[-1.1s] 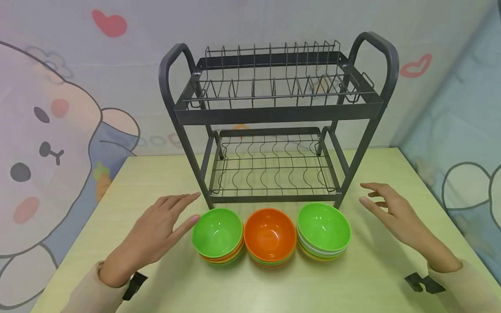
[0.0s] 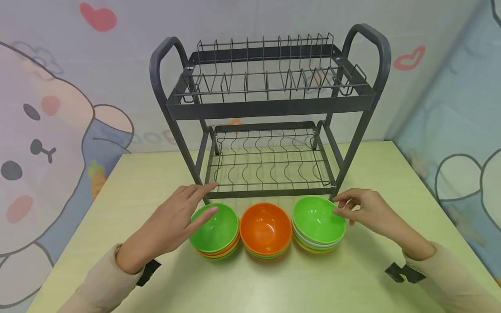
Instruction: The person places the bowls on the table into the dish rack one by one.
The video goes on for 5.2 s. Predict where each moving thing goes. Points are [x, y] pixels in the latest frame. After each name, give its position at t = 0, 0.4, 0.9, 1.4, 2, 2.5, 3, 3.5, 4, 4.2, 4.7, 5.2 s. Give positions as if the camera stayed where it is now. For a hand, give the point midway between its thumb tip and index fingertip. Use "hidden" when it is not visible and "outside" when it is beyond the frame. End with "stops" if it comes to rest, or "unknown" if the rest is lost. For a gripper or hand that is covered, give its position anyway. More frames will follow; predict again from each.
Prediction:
green plastic bowl: [319, 220] [320, 220] [319, 220] [320, 219] [320, 215] [319, 208] [316, 203] [316, 200] [314, 195] [313, 191] [305, 181] [292, 165]
left hand: [218, 194] [230, 197] [240, 202] [249, 203] [255, 203] [265, 196] [277, 183] [288, 187] [293, 187] [292, 185] [285, 177] [274, 161]
right hand: [327, 204] [326, 205] [327, 202] [328, 200] [330, 198] [330, 191] [327, 186] [326, 184] [325, 181] [324, 178] [343, 163] [344, 141]

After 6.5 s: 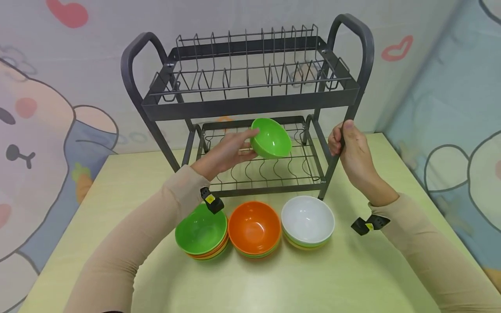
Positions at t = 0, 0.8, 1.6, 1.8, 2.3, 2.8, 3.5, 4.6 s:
green plastic bowl: [271, 139] [277, 131] [278, 129] [280, 130] [282, 132] [281, 133] [282, 132] [286, 132]
left hand: [258, 135] [267, 124] [270, 121] [271, 120] [273, 121] [274, 121] [278, 123] [282, 126]

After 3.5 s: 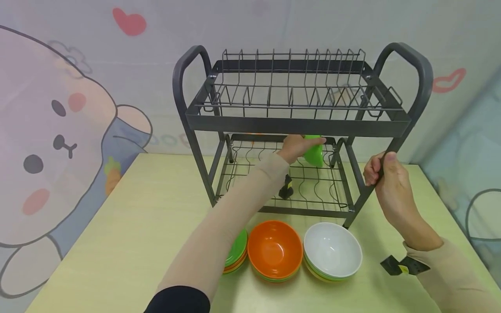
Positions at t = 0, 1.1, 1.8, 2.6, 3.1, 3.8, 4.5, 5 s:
left hand: [309, 141] [313, 145] [314, 143] [311, 140] [307, 140] [313, 148] [319, 169] [316, 188]
right hand: [372, 162] [372, 163] [372, 163] [372, 162] [368, 162] [365, 201] [344, 223] [340, 229]

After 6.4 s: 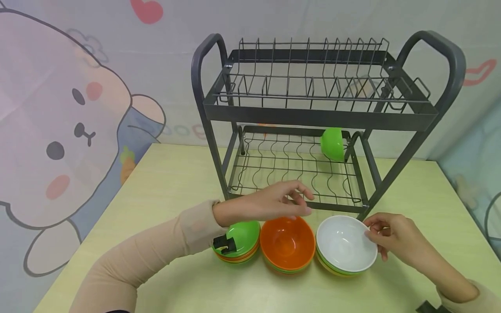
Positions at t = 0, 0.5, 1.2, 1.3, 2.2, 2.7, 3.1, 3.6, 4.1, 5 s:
white plastic bowl: [347, 243] [347, 240] [345, 233] [345, 231] [335, 219] [330, 211] [324, 198] [312, 174] [307, 161] [307, 145]
left hand: [305, 203] [303, 203] [307, 201] [308, 202] [308, 204] [303, 196] [300, 186] [291, 167] [290, 159] [293, 140]
right hand: [354, 227] [354, 221] [355, 213] [354, 212] [346, 203] [349, 198] [366, 198] [389, 180] [384, 159] [390, 158]

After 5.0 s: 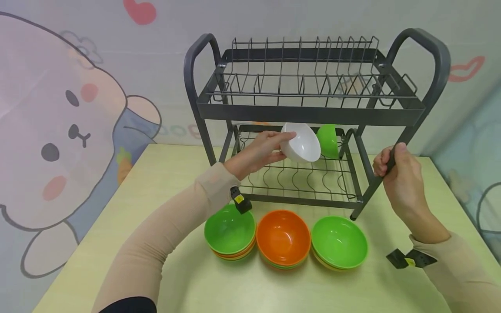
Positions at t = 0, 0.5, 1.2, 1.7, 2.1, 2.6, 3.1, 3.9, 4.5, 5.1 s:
white plastic bowl: [301, 143] [300, 140] [301, 140] [304, 140] [305, 141] [308, 142] [310, 142] [313, 142] stops
left hand: [287, 138] [286, 133] [291, 130] [296, 130] [301, 130] [302, 130] [305, 134] [304, 129] [311, 136] [310, 133]

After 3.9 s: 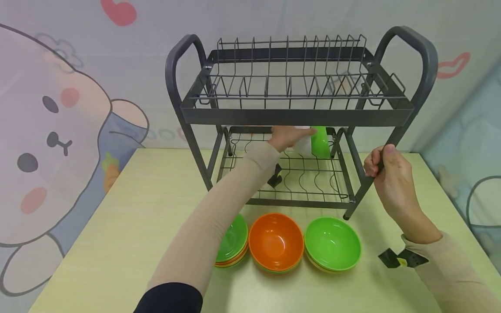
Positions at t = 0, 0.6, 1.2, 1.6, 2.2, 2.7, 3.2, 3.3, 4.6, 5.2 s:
left hand: [295, 130] [302, 137] [302, 134] [300, 134] [294, 130] [301, 137] [310, 149] [313, 155] [318, 179] [315, 179]

